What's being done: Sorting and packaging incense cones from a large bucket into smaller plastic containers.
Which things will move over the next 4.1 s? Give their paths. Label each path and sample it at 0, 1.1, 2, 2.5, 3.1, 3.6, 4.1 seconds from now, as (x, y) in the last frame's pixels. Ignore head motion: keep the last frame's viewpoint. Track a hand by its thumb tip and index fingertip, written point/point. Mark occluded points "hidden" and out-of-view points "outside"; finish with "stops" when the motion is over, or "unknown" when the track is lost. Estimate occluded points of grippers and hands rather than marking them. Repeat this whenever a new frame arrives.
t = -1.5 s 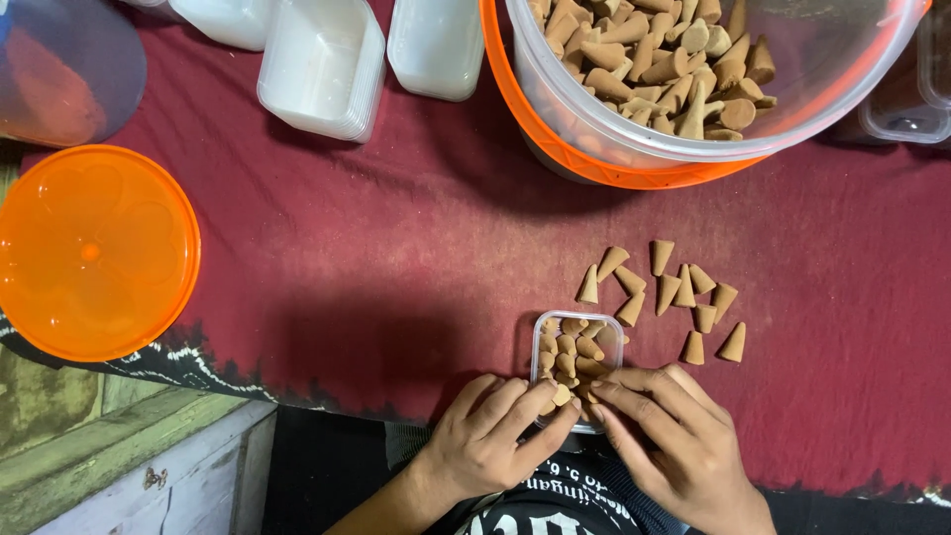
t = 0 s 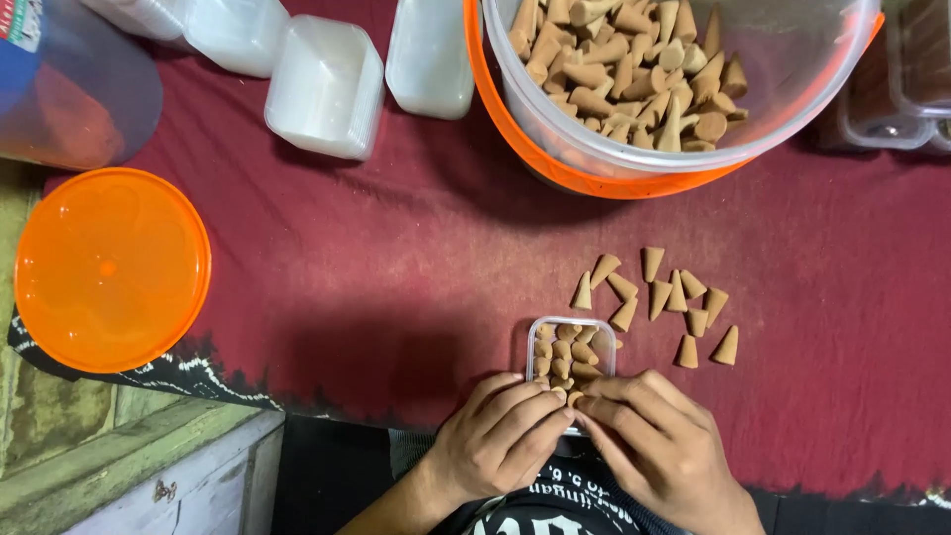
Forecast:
tan incense cone: (624, 315) (624, 315) (624, 316) (642, 387) (587, 380) hidden hidden
left hand: (561, 422)/(569, 411) (561, 421)/(566, 391) (567, 423)/(586, 398) (567, 422)/(577, 393) (564, 422)/(571, 389) stops
right hand: (571, 419)/(582, 407) (582, 410)/(583, 390) (656, 343)/(618, 305) (630, 405)/(642, 395) (588, 394)/(593, 380) (588, 407)/(595, 393) (611, 397)/(588, 370)

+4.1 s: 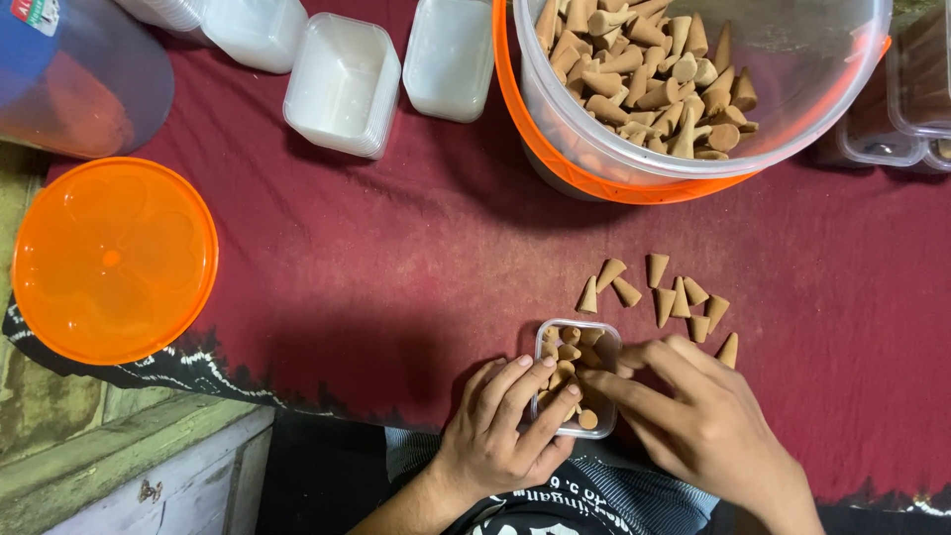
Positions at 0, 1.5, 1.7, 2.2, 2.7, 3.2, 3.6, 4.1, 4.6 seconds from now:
left hand: (568, 421)/(574, 389) (568, 446)/(550, 406) (565, 445)/(558, 407) (563, 439)/(557, 407) (574, 447)/(573, 403) (577, 441)/(570, 398) (570, 438)/(568, 395) stops
right hand: (616, 398)/(594, 371) (554, 429)/(554, 400) (554, 425)/(568, 400) (583, 395)/(579, 386) (587, 402)/(567, 380) (580, 365)/(571, 370) (591, 363)/(586, 368) (587, 378)/(562, 363) (611, 396)/(599, 372)

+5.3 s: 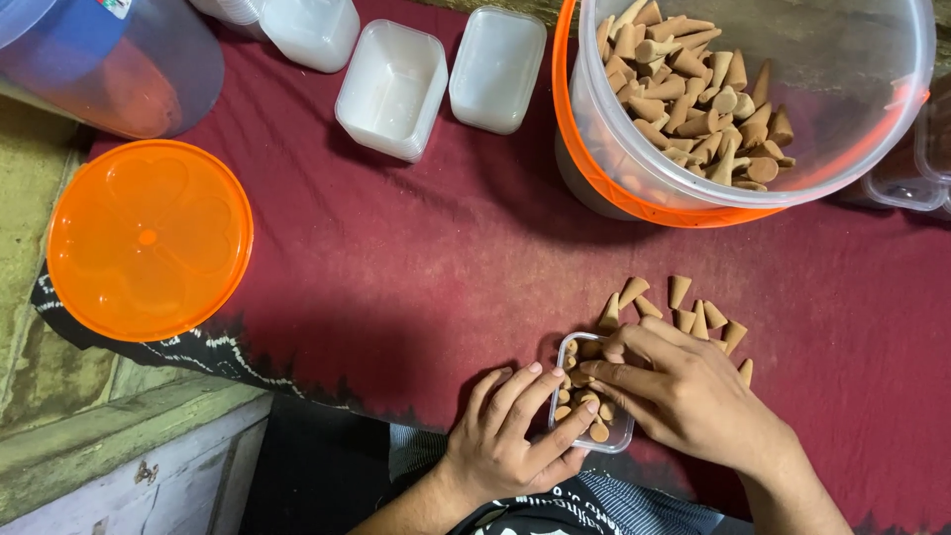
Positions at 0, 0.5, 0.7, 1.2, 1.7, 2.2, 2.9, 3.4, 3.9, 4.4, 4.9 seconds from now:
left hand: (584, 442)/(594, 402) (588, 445)/(591, 405) (588, 444)/(593, 406) (587, 442)/(596, 402) (584, 440)/(589, 407) (588, 439)/(593, 402) (594, 454)/(566, 404) (592, 456)/(571, 413) (594, 457)/(571, 408) (595, 452)/(576, 403) (592, 450)/(585, 398)
right hand: (603, 390)/(593, 373) (608, 383)/(593, 371) (613, 381)/(601, 374) (626, 378)/(625, 348) (619, 389)/(595, 364) (636, 386)/(605, 371) (610, 396)/(590, 378) (615, 395)/(592, 369) (603, 386)/(579, 350) (606, 386)/(604, 374) (620, 399)/(605, 375)

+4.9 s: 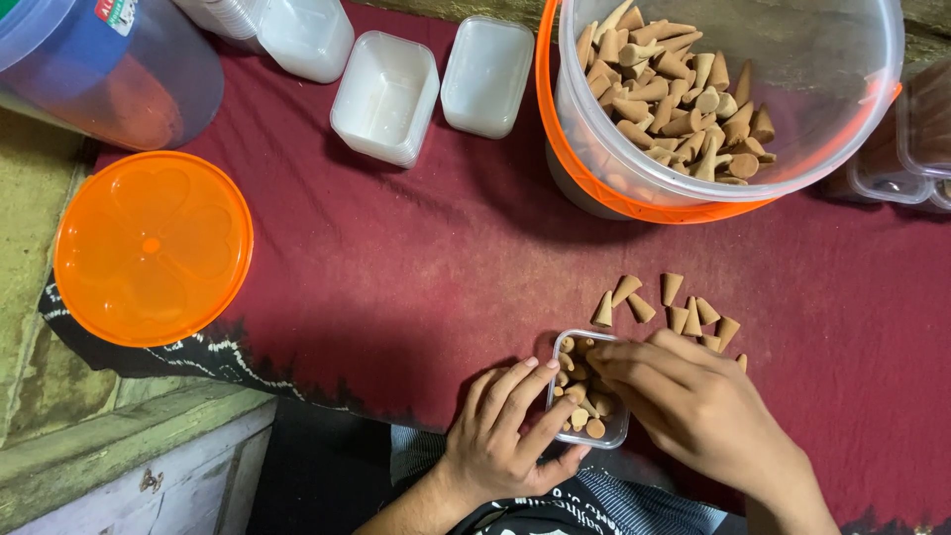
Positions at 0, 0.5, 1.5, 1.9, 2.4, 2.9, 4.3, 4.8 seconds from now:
small clear plastic container of incense cones: (590, 388) (590, 390) (590, 390) (590, 389) (590, 391) (589, 390) (610, 391) (603, 393)
tan incense cone: hidden hidden hidden hidden hidden hidden (646, 373) (656, 402)
left hand: (587, 445)/(579, 394) (592, 446)/(587, 396) (592, 443)/(587, 395) (592, 445)/(589, 397) (593, 449)/(585, 393) (594, 449)/(575, 391) (610, 402)/(618, 366) (590, 384)/(597, 377)
right hand: (612, 393)/(597, 370) (623, 407)/(611, 372) (613, 392)/(597, 379) (618, 393)/(595, 377) (603, 397)/(592, 373) (610, 408)/(601, 388) (646, 381)/(640, 357) (666, 415)/(666, 381)

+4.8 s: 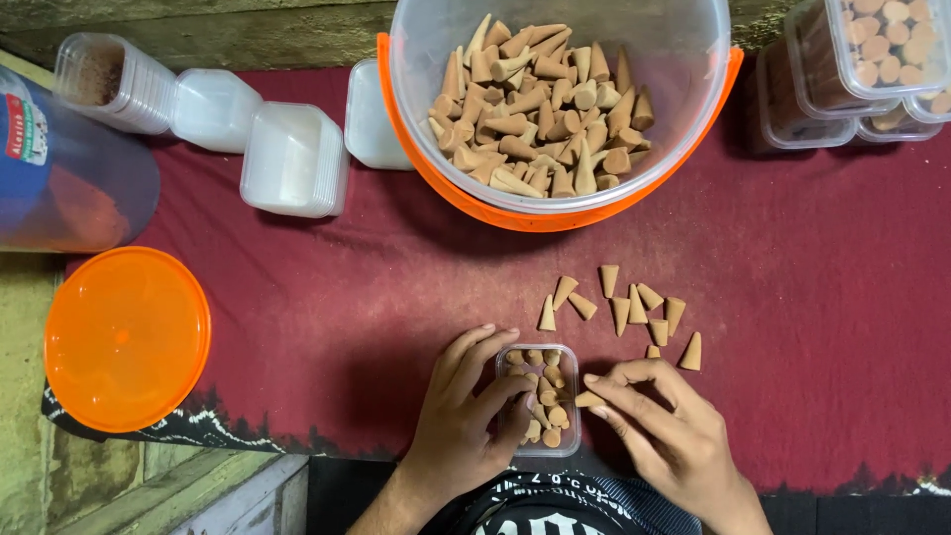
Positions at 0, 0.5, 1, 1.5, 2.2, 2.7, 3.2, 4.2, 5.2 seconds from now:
small clear plastic container of incense cones: (538, 400) (531, 399) (522, 397) (522, 398) (525, 396) (519, 396) (520, 397) (533, 401) (521, 396)
tan incense cone: (582, 305) (582, 305) (582, 305) (581, 305) (582, 358) hidden hidden hidden hidden
slim tan incense cone: (636, 306) (636, 306) (636, 306) (636, 306) (636, 306) (636, 306) (636, 306) (636, 306) (575, 391)
tan incense cone: (590, 400) (540, 375) hidden hidden hidden hidden hidden hidden hidden
left hand: (525, 394)/(529, 386) (502, 387)/(497, 360) (520, 414)/(518, 370) (536, 468)/(534, 372) (547, 465)/(529, 384) (542, 463)/(523, 394) (537, 456)/(516, 380) (553, 452)/(520, 389) (529, 465)/(517, 381)
right hand: (604, 411)/(595, 378) (558, 387)/(544, 374) (556, 411)/(541, 380) (582, 342)/(582, 312) (575, 384)/(574, 361) (531, 395)/(519, 371) (598, 356)/(594, 356) (660, 318)/(668, 283) (585, 434)/(588, 398)

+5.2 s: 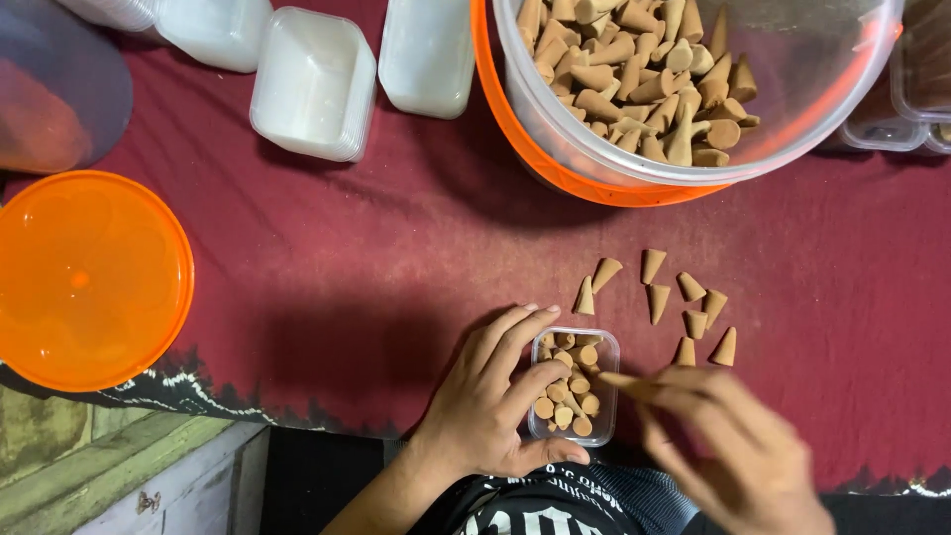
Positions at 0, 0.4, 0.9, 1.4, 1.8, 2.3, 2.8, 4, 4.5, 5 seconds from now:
small clear plastic container of incense cones: (574, 386) (567, 384) (566, 385) (571, 389) (595, 391) (613, 408) (622, 415) (623, 413) (613, 402) (611, 402)
slim tan incense cone: (621, 382) (574, 374) hidden hidden hidden hidden hidden hidden hidden hidden
tan incense cone: (724, 348) (724, 348) (724, 348) (724, 348) (724, 348) (724, 348) (724, 348) (732, 345) (728, 335) (735, 382)
left hand: (588, 462)/(564, 369) (580, 459)/(562, 364) (583, 452)/(554, 365) (553, 394)/(570, 322) (592, 388)/(616, 335) (615, 414)/(607, 392) (624, 416)/(642, 366) (629, 410)/(612, 370) (615, 404)/(592, 363) (612, 406)/(578, 372)
right hand: (636, 430)/(646, 393) (581, 397)/(575, 375) (581, 379)/(577, 373) (615, 394)/(597, 373) (671, 412)/(670, 397) (615, 458)/(635, 433) (630, 464)/(637, 435) (695, 378)/(729, 360) (750, 366)/(764, 348) (773, 407)/(781, 395)

